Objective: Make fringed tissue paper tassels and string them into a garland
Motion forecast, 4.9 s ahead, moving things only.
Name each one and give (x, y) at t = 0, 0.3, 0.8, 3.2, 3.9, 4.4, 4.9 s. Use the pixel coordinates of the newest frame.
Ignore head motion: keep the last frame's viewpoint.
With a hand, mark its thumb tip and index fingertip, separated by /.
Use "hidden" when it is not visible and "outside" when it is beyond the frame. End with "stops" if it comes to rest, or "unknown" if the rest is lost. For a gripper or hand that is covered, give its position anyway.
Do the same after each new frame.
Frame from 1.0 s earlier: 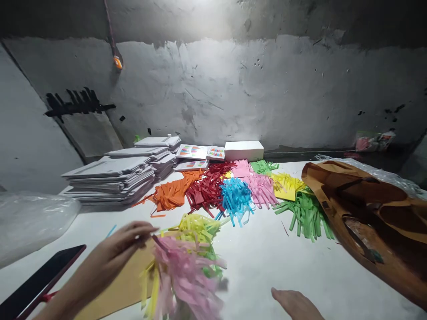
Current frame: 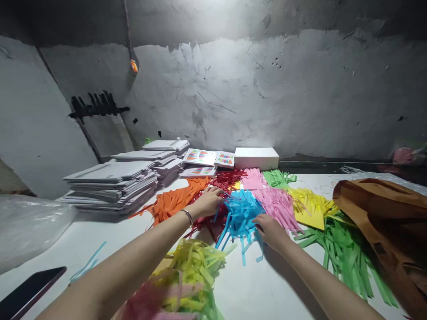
blue fringed tissue sheet: (241, 212) (244, 212) (246, 208) (250, 209) (247, 209) stops
left hand: (217, 205)/(222, 207) (232, 208)/(237, 206) (249, 227)/(247, 231) (246, 224)/(249, 228) (246, 229)/(247, 232) (256, 227)/(262, 224) (252, 229)/(252, 227)
right hand: (257, 225)/(250, 225) (253, 211)/(255, 205) (259, 217)/(258, 219) outside (253, 220)/(254, 215) (259, 222)/(258, 215) (265, 229)/(255, 218)

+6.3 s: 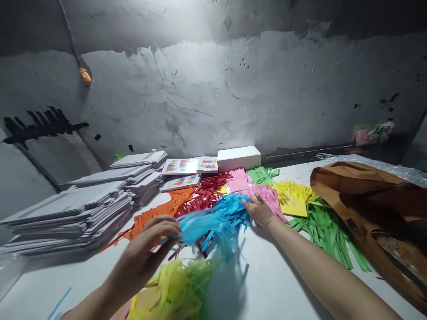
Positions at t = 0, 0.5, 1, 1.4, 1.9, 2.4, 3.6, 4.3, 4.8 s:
blue fringed tissue sheet: (208, 226) outside hidden outside outside outside outside outside outside
left hand: (172, 238)/(179, 238) (187, 307)/(191, 296) unknown
right hand: (242, 214)/(241, 205) (235, 249)/(226, 214) unknown

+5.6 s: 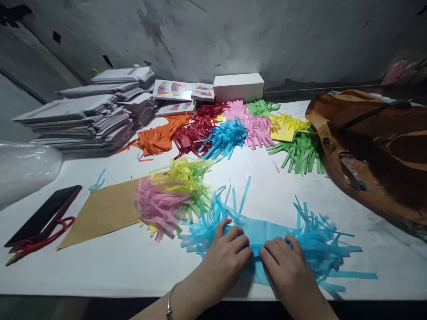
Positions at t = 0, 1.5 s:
right hand: (269, 254)/(262, 257) (282, 247)/(275, 251)

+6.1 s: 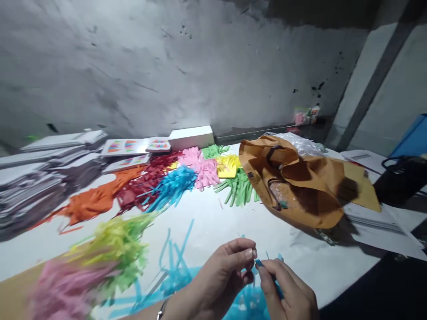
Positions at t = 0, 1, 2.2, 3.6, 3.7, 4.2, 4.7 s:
blue fringed tissue sheet: (264, 274) outside (140, 296) (74, 268) stops
blue fringed tissue sheet: (190, 284) (190, 284) (190, 284) outside outside (193, 312) (205, 301)
left hand: (257, 255)/(253, 246) outside outside/(7, 311) outside outside (174, 315)/outside (182, 297)/(180, 306)

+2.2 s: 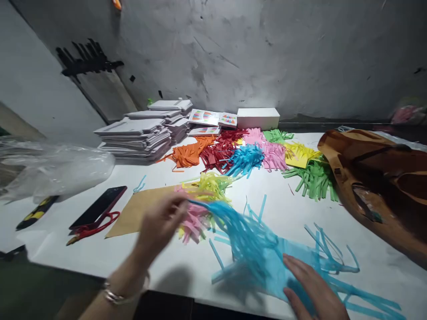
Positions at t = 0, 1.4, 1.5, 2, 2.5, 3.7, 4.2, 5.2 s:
blue fringed tissue sheet: (237, 231) (199, 194) stops
left hand: (186, 206)/(189, 204) (279, 309)/(285, 294) (276, 303)/(286, 296) (266, 257)/(266, 267) (264, 247)/(260, 253) (263, 263)/(268, 271) (262, 248)/(260, 257) (259, 255)/(262, 261)
right hand: (287, 291)/(281, 263) (309, 312)/(296, 298) (315, 313)/(300, 297) (310, 271)/(308, 282) (324, 261)/(317, 259) (305, 275)/(295, 274) (303, 258)/(297, 258) (303, 259)/(301, 268)

